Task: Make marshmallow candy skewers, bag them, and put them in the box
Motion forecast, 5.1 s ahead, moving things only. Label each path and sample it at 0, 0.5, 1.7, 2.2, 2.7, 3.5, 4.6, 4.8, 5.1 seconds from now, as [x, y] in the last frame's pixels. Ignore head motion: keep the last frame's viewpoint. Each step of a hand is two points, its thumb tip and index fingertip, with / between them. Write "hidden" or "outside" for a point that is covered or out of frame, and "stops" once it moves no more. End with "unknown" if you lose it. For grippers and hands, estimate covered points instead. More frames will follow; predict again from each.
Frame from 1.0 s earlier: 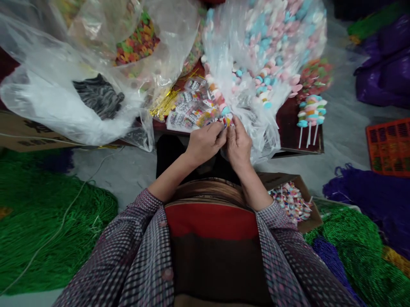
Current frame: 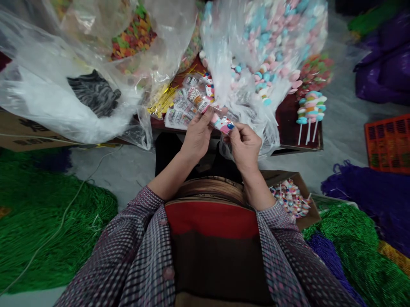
marshmallow skewer in printed wrapper: [206, 108] [221, 90] [209, 95] [231, 110] [234, 121] [230, 120] [226, 123] stops
left hand: [212, 104]/[215, 106] [228, 116]/[223, 127] [226, 110]/[223, 120] [228, 128]/[225, 126] unknown
right hand: [231, 124]/[225, 124] [222, 128]/[217, 138] [222, 130]/[219, 142] [255, 102]/[253, 89] [256, 96]/[246, 94] [249, 107]/[243, 103] [235, 127]/[241, 108] [237, 124]/[236, 110] [237, 120]/[232, 109]

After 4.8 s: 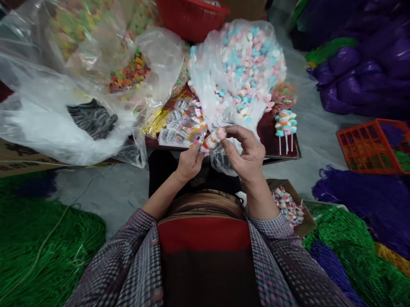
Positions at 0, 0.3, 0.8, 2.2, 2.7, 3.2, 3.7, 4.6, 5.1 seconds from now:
marshmallow skewer in printed wrapper: [213, 140] [212, 139] [213, 138] [216, 135] [204, 117] [200, 122] [200, 124] [196, 132] [191, 124]
left hand: [204, 153]/[205, 144] [205, 151]/[206, 143] [208, 149]/[209, 144] [207, 145]/[202, 145] [209, 132]/[206, 138] [211, 140]/[206, 146] [217, 147]/[208, 151] [206, 135]/[204, 135] [196, 125]/[202, 131]
right hand: [222, 142]/[220, 130] [222, 138]/[217, 129] [221, 136]/[218, 126] [234, 120]/[231, 125] [201, 152]/[201, 152] [212, 148]/[211, 138] [215, 147]/[212, 134] [217, 144]/[215, 148] [210, 154]/[208, 151]

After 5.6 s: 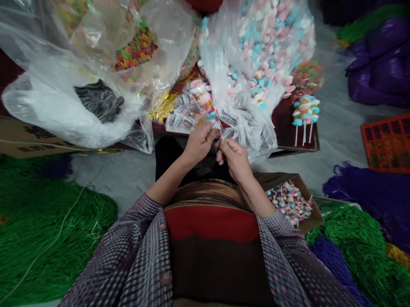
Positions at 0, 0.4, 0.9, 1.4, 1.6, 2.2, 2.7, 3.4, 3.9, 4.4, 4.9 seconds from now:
marshmallow skewer in printed wrapper: [205, 101] [203, 101] [202, 102] [225, 120] [227, 114] [220, 112] [141, 97] [145, 99] [171, 96] [188, 97] [207, 107]
gold twist tie: hidden hidden hidden hidden hidden hidden hidden hidden [190, 95] [192, 114] [202, 128]
left hand: [223, 128]/[214, 138] [209, 107]/[215, 108] [221, 114]/[225, 120] [239, 137]/[223, 157] [230, 134]/[221, 140] [213, 130]/[208, 132] [153, 105]/[158, 116] [155, 105]/[161, 117] [177, 107]/[179, 115] [188, 104]/[190, 119] [198, 124]/[197, 133]
right hand: [218, 140]/[214, 147] [217, 140]/[212, 147] [217, 140]/[213, 150] [233, 119]/[207, 120] [220, 115]/[214, 110] [206, 112]/[211, 114] [195, 83]/[193, 88] [195, 77]/[194, 77] [194, 96]/[197, 100] [198, 116]/[198, 119] [196, 122]/[199, 119]

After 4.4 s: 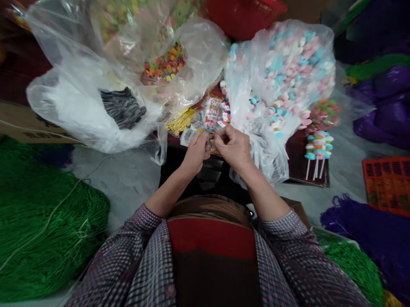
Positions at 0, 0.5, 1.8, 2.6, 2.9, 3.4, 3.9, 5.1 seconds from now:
marshmallow skewer in printed wrapper: [211, 117] [230, 132] [225, 123] [220, 158] [222, 121] [261, 182] [293, 228] hidden
gold twist tie: [211, 134] [220, 151] [219, 139] [224, 139] [226, 142] [263, 170] hidden hidden
clear printed candy wrapper: hidden hidden hidden hidden hidden hidden [212, 121] [242, 147]
left hand: [210, 124]/[208, 138] [216, 144]/[215, 156] [218, 137]/[216, 143] [219, 126]/[210, 157] [230, 139]/[223, 148] [244, 178]/[259, 179] [214, 116]/[211, 119] [238, 152]/[232, 150]
right hand: [217, 136]/[216, 140] [218, 146]/[218, 141] [220, 140]/[219, 144] [228, 139]/[225, 145] [227, 142]/[226, 149] [270, 169]/[267, 170] [293, 229]/[299, 234] [250, 143]/[251, 153]

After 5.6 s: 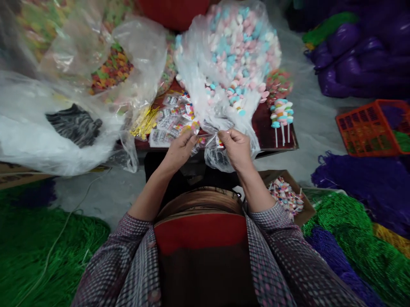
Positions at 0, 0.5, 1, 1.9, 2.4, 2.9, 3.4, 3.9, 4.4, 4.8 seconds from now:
clear printed candy wrapper: [206, 138] [222, 144] [210, 135] [194, 133] [199, 139] [201, 143] [203, 145] [201, 142] stops
pastel marshmallow and gummy skewer: [281, 113] [281, 113] [281, 112] [243, 128] [236, 140] [241, 145] [237, 147] [232, 143] stops
left hand: [201, 135]/[196, 145] [216, 141]/[211, 148] [205, 134]/[202, 138] [185, 134]/[187, 134] [189, 136]/[192, 137] [193, 139]/[195, 141] [195, 139]/[196, 141] [195, 136]/[195, 138] stops
right hand: [218, 128]/[225, 143] [232, 135]/[234, 149] [280, 130]/[277, 133] [266, 143]/[264, 141] [268, 145]/[265, 146] [271, 145]/[269, 145] [268, 149]/[264, 148] [261, 155]/[255, 155] [262, 153]/[258, 152] [261, 153]/[256, 155]

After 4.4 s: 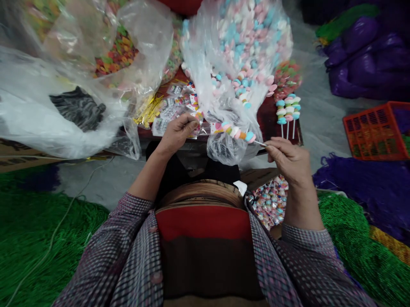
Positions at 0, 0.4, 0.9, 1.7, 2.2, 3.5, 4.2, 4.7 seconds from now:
clear printed candy wrapper: [205, 128] [206, 131] [203, 125] [202, 125] [208, 128] [207, 133] [202, 128] [196, 125]
pastel marshmallow and gummy skewer: [237, 133] [236, 134] [236, 134] [235, 133] [256, 90] [205, 107] [249, 81] [229, 128]
left hand: [199, 123]/[197, 128] [200, 124]/[197, 129] [197, 121]/[196, 123] [193, 119]/[193, 123] [199, 125]/[199, 130] [204, 131]/[205, 131] [197, 125]/[196, 129] [190, 122]/[190, 125]
right hand: [265, 146]/[260, 146] [263, 147]/[258, 148] [256, 147]/[254, 147] [259, 148]/[256, 145] [256, 129]/[254, 132] [220, 135]/[218, 139] [239, 127]/[235, 133] [252, 143]/[249, 147]

